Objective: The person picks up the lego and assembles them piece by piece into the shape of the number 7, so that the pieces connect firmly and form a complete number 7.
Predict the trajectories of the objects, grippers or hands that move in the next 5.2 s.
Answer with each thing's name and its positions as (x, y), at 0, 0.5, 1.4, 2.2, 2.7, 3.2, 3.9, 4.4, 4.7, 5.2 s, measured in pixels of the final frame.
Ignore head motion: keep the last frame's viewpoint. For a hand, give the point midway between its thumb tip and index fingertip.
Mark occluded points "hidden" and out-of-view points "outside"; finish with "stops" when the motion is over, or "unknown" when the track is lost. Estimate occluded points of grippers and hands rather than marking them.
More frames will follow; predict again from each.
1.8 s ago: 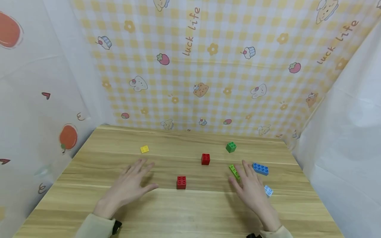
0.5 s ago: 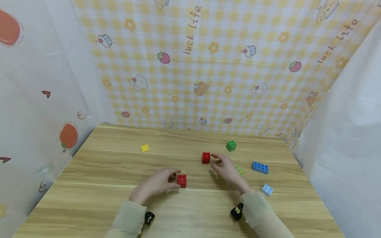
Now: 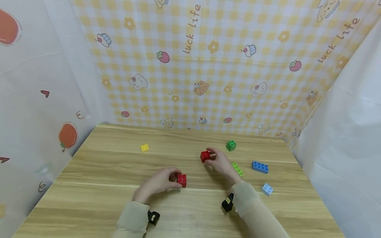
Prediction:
red square brick: (205, 156) (202, 158) (194, 163) (184, 172) (182, 174) stops
right hand: (204, 155) (201, 158) (192, 163) (182, 174) stops

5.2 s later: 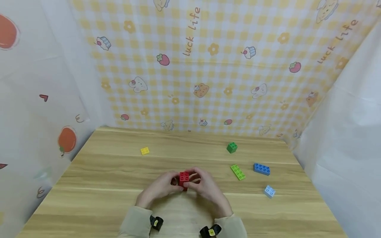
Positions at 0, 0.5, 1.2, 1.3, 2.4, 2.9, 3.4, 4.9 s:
dark green square brick: (232, 147) (232, 147) (232, 147) (232, 147) (232, 147) (227, 147) (219, 144) (189, 165)
right hand: (181, 179) (192, 172) (231, 155) (234, 152) (231, 146) (227, 145) (217, 142) (186, 165)

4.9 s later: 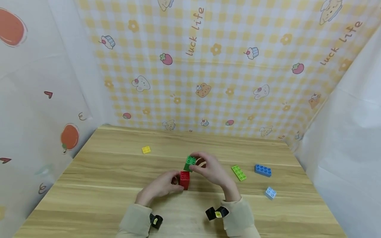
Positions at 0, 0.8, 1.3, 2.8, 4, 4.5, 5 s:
dark green square brick: (190, 163) (186, 170) (186, 171) (187, 173) (188, 177) stops
right hand: (187, 164) (182, 170) (182, 171) (182, 172) (239, 170) (241, 177) (240, 172)

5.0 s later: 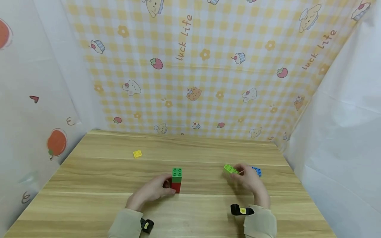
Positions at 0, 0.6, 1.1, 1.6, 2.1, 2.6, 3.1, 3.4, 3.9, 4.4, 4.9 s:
lime green long plate: (231, 170) (217, 161) (192, 163) (175, 166) (172, 169) stops
left hand: (174, 188) (174, 189) (174, 188) (174, 188) (174, 185) (174, 185) (174, 185) (174, 185) (174, 185) (174, 186) (160, 178)
right hand: (231, 173) (216, 165) (189, 165) (172, 169) (170, 171) stops

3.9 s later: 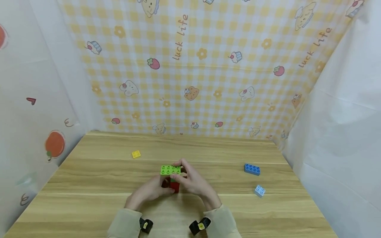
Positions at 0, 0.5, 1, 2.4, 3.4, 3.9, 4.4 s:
small yellow plate: (136, 154) (136, 154) (136, 154) (136, 154) (142, 158) (150, 164) (154, 169)
left hand: (173, 184) (172, 186) (159, 178) (135, 155) (142, 159) (152, 166) (158, 173)

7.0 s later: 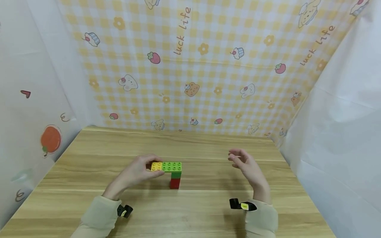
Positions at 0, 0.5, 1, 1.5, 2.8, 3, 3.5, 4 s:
long blue brick: (251, 166) (251, 166) (251, 166) (251, 167) (199, 160) (191, 160) (174, 162) (166, 164)
right hand: (228, 154) (249, 155) (255, 166) (252, 170) (202, 163) (193, 164) (175, 165) (167, 167)

